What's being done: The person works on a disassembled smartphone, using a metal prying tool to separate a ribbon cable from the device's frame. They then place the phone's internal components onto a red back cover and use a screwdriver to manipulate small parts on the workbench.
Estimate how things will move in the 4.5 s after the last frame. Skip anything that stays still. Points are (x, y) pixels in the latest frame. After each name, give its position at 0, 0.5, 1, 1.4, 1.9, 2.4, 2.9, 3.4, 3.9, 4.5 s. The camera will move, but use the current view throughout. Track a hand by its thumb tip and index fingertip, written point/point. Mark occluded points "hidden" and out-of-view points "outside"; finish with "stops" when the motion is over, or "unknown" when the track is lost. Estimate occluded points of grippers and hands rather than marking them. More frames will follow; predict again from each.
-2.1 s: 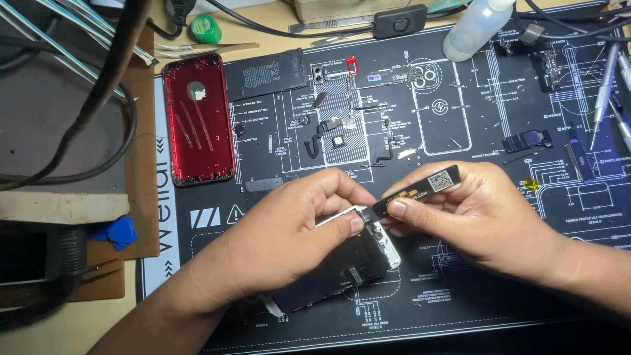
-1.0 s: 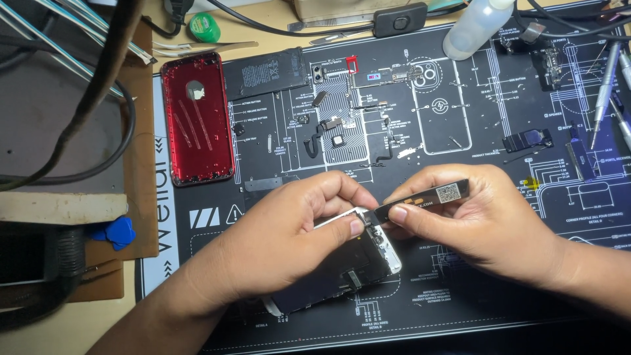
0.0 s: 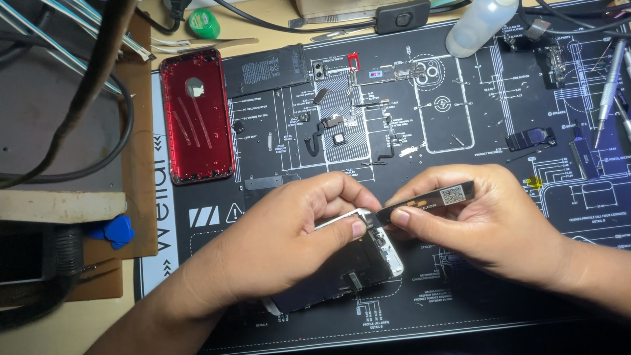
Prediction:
right hand: (395, 217)/(387, 212) (396, 225)/(393, 221) (398, 222)/(395, 218) (397, 224)/(392, 218) (399, 226)/(398, 221) (399, 224)/(394, 219) (397, 228)/(399, 222) (393, 224)/(389, 219) (392, 221)/(387, 216) (395, 221)/(389, 214)

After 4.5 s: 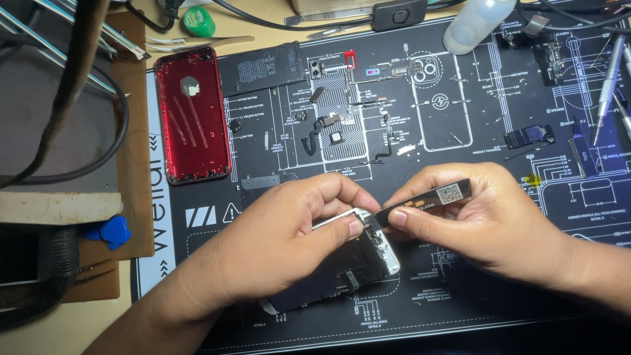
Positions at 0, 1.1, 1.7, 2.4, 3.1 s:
white-framed phone display assembly: (329, 265) (327, 261) (321, 256) (319, 263) (322, 264)
small home button with ribbon cable: (376, 238) (374, 233) (364, 225) (368, 231) (373, 237)
left hand: (360, 223)/(376, 216) (357, 218)/(370, 208) (343, 211)/(353, 198) (357, 223)/(374, 212) (357, 220)/(373, 212)
right hand: (393, 220)/(387, 213) (402, 212)/(396, 204) (427, 242)/(421, 229) (401, 254)/(378, 239) (404, 252)/(399, 245)

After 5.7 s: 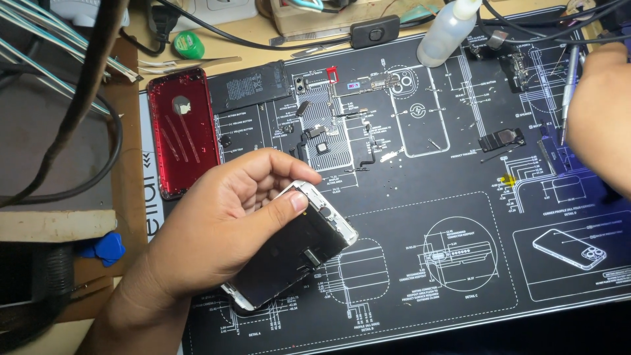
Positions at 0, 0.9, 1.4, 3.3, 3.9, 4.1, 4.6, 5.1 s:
white-framed phone display assembly: (288, 248) (355, 257) (448, 220) (571, 220) (577, 222) (570, 220) (453, 242) (399, 253)
small home button with ribbon cable: (325, 212) (369, 197) (346, 237) (372, 191) (411, 143) (411, 145) (415, 147) (422, 151)
left hand: (303, 200)/(316, 187) (340, 213)/(343, 184) (314, 188)/(314, 182) (361, 192)/(352, 193) (401, 149)/(384, 151) (401, 151)/(383, 154) (393, 144)/(405, 150) (384, 227)/(373, 200)
right hand: (619, 118)/(615, 131) (385, 219)/(377, 225) (472, 150)/(456, 150) (579, 116)/(543, 130) (599, 118)/(551, 127) (591, 118)/(545, 127) (479, 182)/(470, 189) (419, 200)/(426, 214)

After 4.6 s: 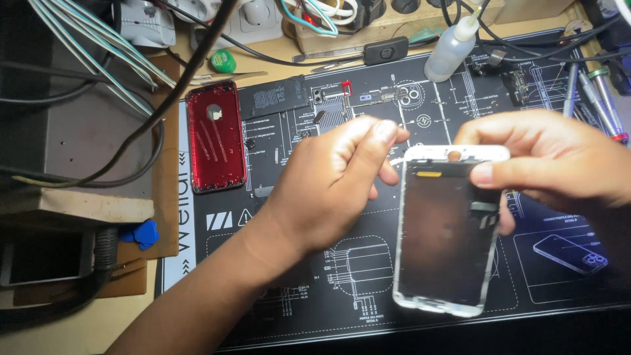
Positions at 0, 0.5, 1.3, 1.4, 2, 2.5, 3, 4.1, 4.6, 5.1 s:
white-framed phone display assembly: (449, 231) (396, 247) (384, 192) (381, 198) (404, 258) (400, 196) (408, 191) (205, 223) (161, 183) (146, 184)
red phone back cover: (216, 136) (216, 136) (216, 136) (216, 136) (216, 136) (213, 136) (216, 137) (170, 121) (163, 111) (162, 113)
left hand: (391, 137)/(405, 146) (386, 213)/(377, 191) (395, 244)/(371, 147) (388, 244)/(371, 148) (359, 263)/(406, 182) (222, 144)/(188, 160) (250, 158)/(197, 165) (175, 138)/(188, 162) (174, 137)/(179, 177) (175, 139)/(177, 174)
right hand: (471, 177)/(464, 184) (418, 192)/(425, 205) (440, 188)/(401, 157) (437, 198)/(403, 171) (420, 219)/(387, 227) (433, 179)/(432, 183) (439, 174)/(430, 179) (275, 185)/(272, 187) (224, 156)/(224, 158) (227, 153)/(222, 159)

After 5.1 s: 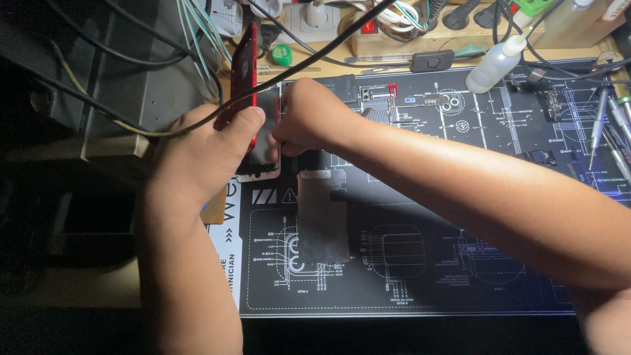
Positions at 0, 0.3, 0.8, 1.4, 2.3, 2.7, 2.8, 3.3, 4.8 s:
white-framed phone display assembly: (260, 133) (263, 135) (267, 121) stops
red phone back cover: (244, 89) (244, 90) (248, 95) (264, 100) (300, 108) (260, 145) (247, 153) (267, 244) (394, 232)
thin metal display shield plate: (323, 217) (323, 217) (323, 217) (323, 217) (334, 237) (342, 235) (339, 228) (328, 162) (255, 138)
left hand: (256, 111)/(245, 145) (257, 111)/(251, 148) (262, 114)/(248, 150) (279, 125)/(276, 152) (331, 140)/(274, 142) (287, 171)/(235, 174) (278, 183)/(225, 184) (296, 272)/(240, 261) (409, 277)/(364, 244)
right hand: (282, 136)/(278, 140) (300, 134)/(296, 144) (297, 148)/(300, 146) (310, 220)/(324, 224) (312, 213)/(321, 208) (307, 219)/(317, 202) (307, 208)/(317, 189) (329, 125)/(308, 120) (284, 130)/(286, 120)

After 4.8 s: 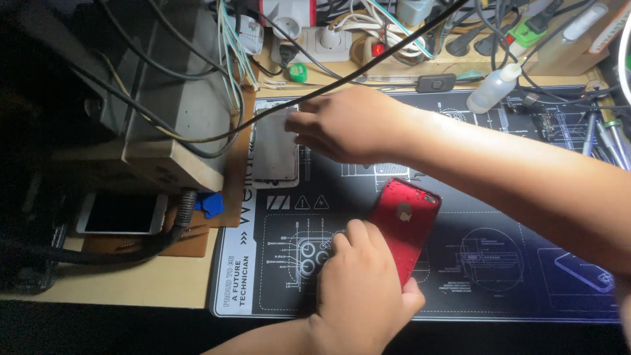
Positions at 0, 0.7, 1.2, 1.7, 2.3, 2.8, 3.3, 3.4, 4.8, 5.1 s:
red phone back cover: (398, 237) (425, 249) stops
thin metal display shield plate: (276, 145) (303, 119) stops
left hand: (412, 280)/(371, 247) (392, 281)/(393, 237) (406, 265)/(398, 218) (349, 185)/(344, 189) (328, 146)/(330, 150) (349, 155)/(352, 155) (355, 159)/(357, 162) stops
right hand: (300, 139)/(301, 130) (529, 171)/(540, 180) (483, 167)/(479, 165) (484, 174)/(486, 175) (526, 143)/(521, 143) (533, 146)/(524, 142) (539, 141)/(529, 140) (536, 143)/(526, 139) (543, 130)/(536, 124) (545, 131)/(536, 125)

